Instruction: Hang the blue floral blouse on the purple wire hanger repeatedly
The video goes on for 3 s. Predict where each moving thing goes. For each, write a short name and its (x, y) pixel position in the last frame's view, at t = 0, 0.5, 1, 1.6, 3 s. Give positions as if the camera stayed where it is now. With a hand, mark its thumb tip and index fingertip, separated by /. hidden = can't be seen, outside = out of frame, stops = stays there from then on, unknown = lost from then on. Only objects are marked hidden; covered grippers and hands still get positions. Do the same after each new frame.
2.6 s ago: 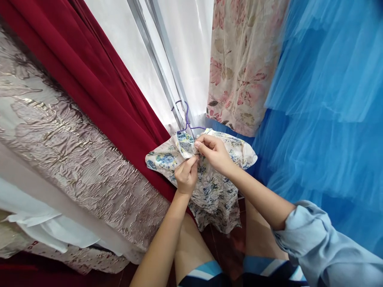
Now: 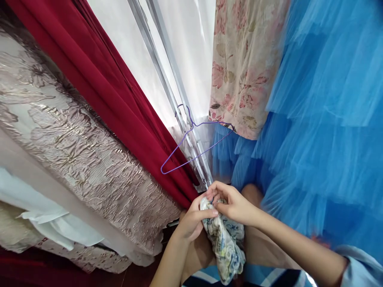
blue floral blouse: (224, 239) (206, 231) (217, 231) (202, 219) (207, 187)
left hand: (217, 211)/(216, 191) (185, 200)/(188, 190) (205, 218)/(207, 216) (149, 172)/(155, 163) (172, 159)/(172, 157)
right hand: (215, 204)/(210, 195) (222, 217)/(226, 216) (224, 214)/(221, 210) (223, 222)/(219, 216) (239, 143)/(241, 143)

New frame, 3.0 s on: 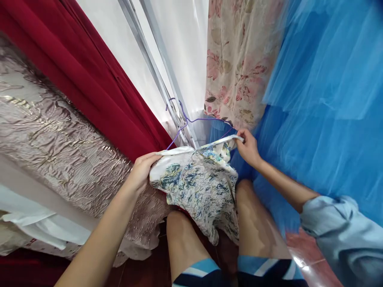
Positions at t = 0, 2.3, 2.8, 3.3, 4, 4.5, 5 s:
blue floral blouse: (200, 185) (169, 202) (183, 198) (186, 198) (195, 185) stops
purple wire hanger: (191, 128) hidden hidden (177, 132) stops
right hand: (235, 139)/(236, 139) (220, 247)/(211, 239) (210, 226)/(209, 213) (215, 227)/(223, 234) (219, 230)/(219, 226) (217, 232)/(218, 233) (220, 237)/(222, 242)

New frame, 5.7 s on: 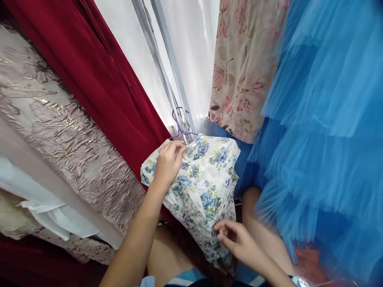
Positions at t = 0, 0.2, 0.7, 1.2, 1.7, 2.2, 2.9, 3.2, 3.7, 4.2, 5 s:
blue floral blouse: (200, 187) (197, 186) (195, 182) (196, 183) (189, 181) (197, 187) (192, 195) (193, 202) (211, 218) (199, 251) (195, 235)
left hand: (185, 149)/(186, 149) (185, 155)/(186, 156) (186, 161)/(187, 162) (188, 163)/(188, 163) (204, 198)/(206, 198) (178, 164)/(166, 151) (140, 177)/(146, 169) (157, 181)/(160, 175) (194, 202)/(193, 207) (200, 219)/(199, 208) (161, 231)/(165, 223)
right hand: (219, 235)/(216, 233) (211, 185)/(206, 174) (190, 154)/(190, 156) (191, 137)/(191, 143) (206, 131)/(206, 136) (208, 141)/(218, 145) (226, 152)/(226, 149) (227, 157)/(230, 156) (219, 177)/(226, 177) (208, 235)/(200, 195) (246, 187)/(243, 185)

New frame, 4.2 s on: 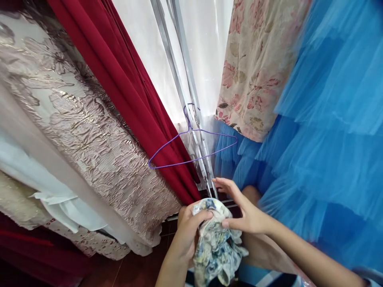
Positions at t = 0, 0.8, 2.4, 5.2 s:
blue floral blouse: (215, 243) (206, 229) hidden (207, 180)
left hand: (214, 213)/(211, 202) (174, 224)/(177, 217) unknown
right hand: (223, 228)/(213, 189) (255, 184)/(252, 182) unknown

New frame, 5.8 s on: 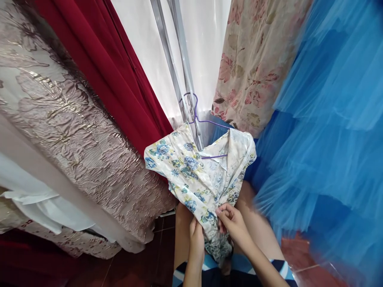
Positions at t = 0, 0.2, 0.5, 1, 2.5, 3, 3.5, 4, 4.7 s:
blue floral blouse: (202, 183) (203, 184) (208, 173) (203, 175) (200, 164) (229, 158) (221, 203) (218, 203) (195, 183)
left hand: (202, 214)/(202, 208) (193, 216)/(188, 210) (218, 217)/(219, 208) (217, 215)/(218, 220) unknown
right hand: (216, 210)/(219, 215) (219, 211)/(224, 219) (220, 212)/(225, 222) (208, 171)/(214, 183) (217, 173)/(219, 176) (217, 177)/(215, 155) (215, 181)/(216, 190) (226, 160)/(225, 157) (216, 151)/(217, 154)

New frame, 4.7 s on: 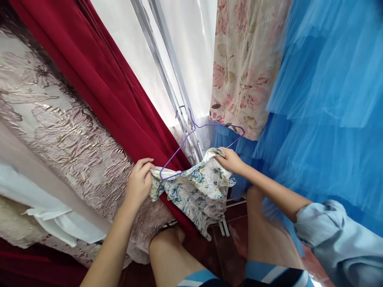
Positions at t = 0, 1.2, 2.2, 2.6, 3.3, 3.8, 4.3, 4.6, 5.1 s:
blue floral blouse: (196, 191) (198, 202) (208, 174) (208, 231) (184, 197) (192, 203) (189, 200) (188, 198) (187, 203)
purple wire hanger: (198, 136) (199, 137) (191, 130) (172, 176) (169, 128) (178, 132) (187, 135) stops
left hand: (149, 171)/(155, 172) (179, 151)/(178, 152) (165, 143)/(167, 144) (185, 153)/(190, 163) (210, 113)/(211, 115) unknown
right hand: (215, 156)/(217, 159) (218, 164)/(213, 166) unknown

